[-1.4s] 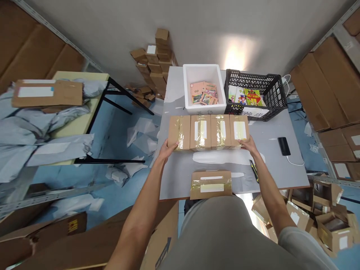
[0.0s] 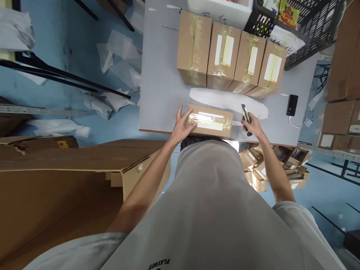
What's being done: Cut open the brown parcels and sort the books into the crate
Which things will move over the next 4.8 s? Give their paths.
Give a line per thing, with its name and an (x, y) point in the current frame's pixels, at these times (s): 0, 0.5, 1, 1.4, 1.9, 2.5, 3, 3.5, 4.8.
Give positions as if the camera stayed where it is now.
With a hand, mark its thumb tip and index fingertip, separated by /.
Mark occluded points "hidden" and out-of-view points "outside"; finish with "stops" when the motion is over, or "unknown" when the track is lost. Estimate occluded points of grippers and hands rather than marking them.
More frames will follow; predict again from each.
small taped brown parcel: (210, 121) (211, 123) (213, 122) (215, 123) (214, 122) (209, 122) (206, 122) (198, 122) (198, 118)
black and yellow utility knife: (246, 120) (201, 119) (199, 120) (200, 122) (197, 122) (240, 127) (240, 126) (241, 127) (220, 121)
left hand: (196, 124)/(192, 109) (196, 127)/(195, 111) (197, 129)/(197, 112) (197, 130)/(198, 112) (198, 130)/(198, 111) (197, 126)/(194, 109) (201, 113)/(191, 109) (189, 111)/(180, 107) (176, 108)/(177, 104)
right hand: (238, 119)/(244, 120) (197, 120)/(205, 126) (196, 123)/(202, 124) (197, 123)/(203, 124) (198, 122)/(202, 121) (241, 128)/(239, 129) (238, 128)/(238, 127) (234, 126)/(236, 133) (213, 122)/(220, 119)

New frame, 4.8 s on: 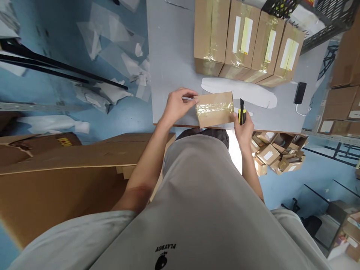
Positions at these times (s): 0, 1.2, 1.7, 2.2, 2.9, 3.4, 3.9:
black and yellow utility knife: (242, 113) hidden (197, 118) (201, 127) (234, 120) stops
left hand: (198, 100)/(198, 96) (198, 101)/(196, 97) (197, 101)/(195, 97) (199, 99)/(195, 96) (216, 104)/(214, 97) (230, 115)/(231, 109) (230, 115)/(232, 109)

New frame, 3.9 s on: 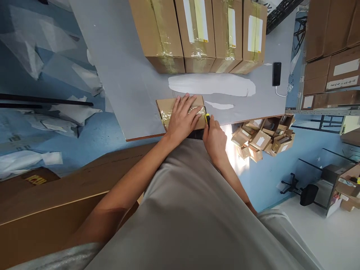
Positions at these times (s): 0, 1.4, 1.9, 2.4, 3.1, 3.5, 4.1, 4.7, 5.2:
small taped brown parcel: (181, 114) (184, 118) (176, 120) (164, 121) (188, 114) (189, 113) (189, 112) (191, 114) (191, 111)
black and yellow utility knife: (208, 119) (208, 130) (220, 115) (200, 114) (191, 113) (184, 118) (179, 116) (186, 117) (181, 114)
left hand: (203, 115)/(205, 108) (201, 119)/(204, 112) (185, 123)/(187, 112) (134, 130)/(134, 112) (174, 124)/(170, 108) (174, 125)/(170, 108) (174, 124)/(170, 107) stops
right hand: (208, 126)/(210, 116) (212, 137)/(213, 129) (214, 119)/(215, 121) (196, 115)/(198, 123) (192, 116)/(190, 109) (183, 121)/(180, 115) (183, 117)/(178, 115) (191, 119)/(186, 115) (187, 116)/(179, 112)

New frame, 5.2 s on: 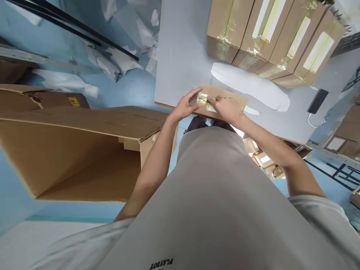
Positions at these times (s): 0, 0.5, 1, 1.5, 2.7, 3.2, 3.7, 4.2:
small taped brown parcel: (220, 103) (219, 102) (220, 106) (222, 107) (252, 104) (255, 105) stops
black and yellow utility knife: (211, 102) (231, 109) (248, 114) (252, 119) (277, 106) (262, 117) (246, 115) (243, 117)
left hand: (203, 106)/(203, 88) (204, 102)/(200, 88) (208, 95)/(201, 93) (212, 91)/(203, 94) (239, 98)/(237, 90) (242, 98)/(241, 90) (243, 98)/(242, 93) (240, 98)/(242, 95)
right hand: (216, 106)/(210, 99) (231, 113)/(230, 111) (259, 119)/(249, 114) (257, 122)/(252, 118) (269, 109)/(269, 107) (259, 121)/(261, 108) (249, 120)/(249, 108) (247, 123)/(246, 112)

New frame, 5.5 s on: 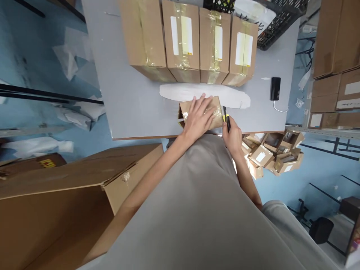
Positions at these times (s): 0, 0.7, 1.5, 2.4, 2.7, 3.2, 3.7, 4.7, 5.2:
black and yellow utility knife: (226, 119) (222, 114) (224, 118) (227, 127) (236, 117) (236, 119) (234, 120) (230, 125) (230, 125)
right hand: (226, 123)/(224, 115) (224, 123)/(225, 112) (224, 125)/(227, 113) (226, 134)/(230, 123) (233, 121)/(237, 112) (234, 123)/(239, 116) (223, 114)/(220, 108) (224, 107)/(233, 96) (214, 109)/(220, 102)

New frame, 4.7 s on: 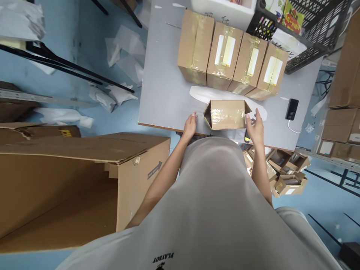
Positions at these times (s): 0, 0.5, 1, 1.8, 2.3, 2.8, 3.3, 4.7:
small taped brown parcel: (227, 115) (228, 117) (226, 115) (209, 115) (209, 114) (206, 114) (211, 115) (211, 115)
white foam packing sheet: hidden hidden hidden (211, 116) (211, 116) (211, 116) (211, 116) (221, 119)
left hand: (193, 111)/(197, 112) (201, 113)/(206, 117) (202, 104)/(202, 108) (191, 121)/(189, 110) (194, 132)/(200, 117) (191, 129)/(185, 113) (203, 121)/(199, 106) (225, 115)/(221, 102)
right hand: (247, 116)/(255, 108) (238, 116)/(243, 111) (251, 118)/(252, 113) (223, 115)/(228, 104) (228, 94)/(229, 88) (214, 120)/(215, 119) (225, 127)/(229, 118) (225, 117)/(218, 117)

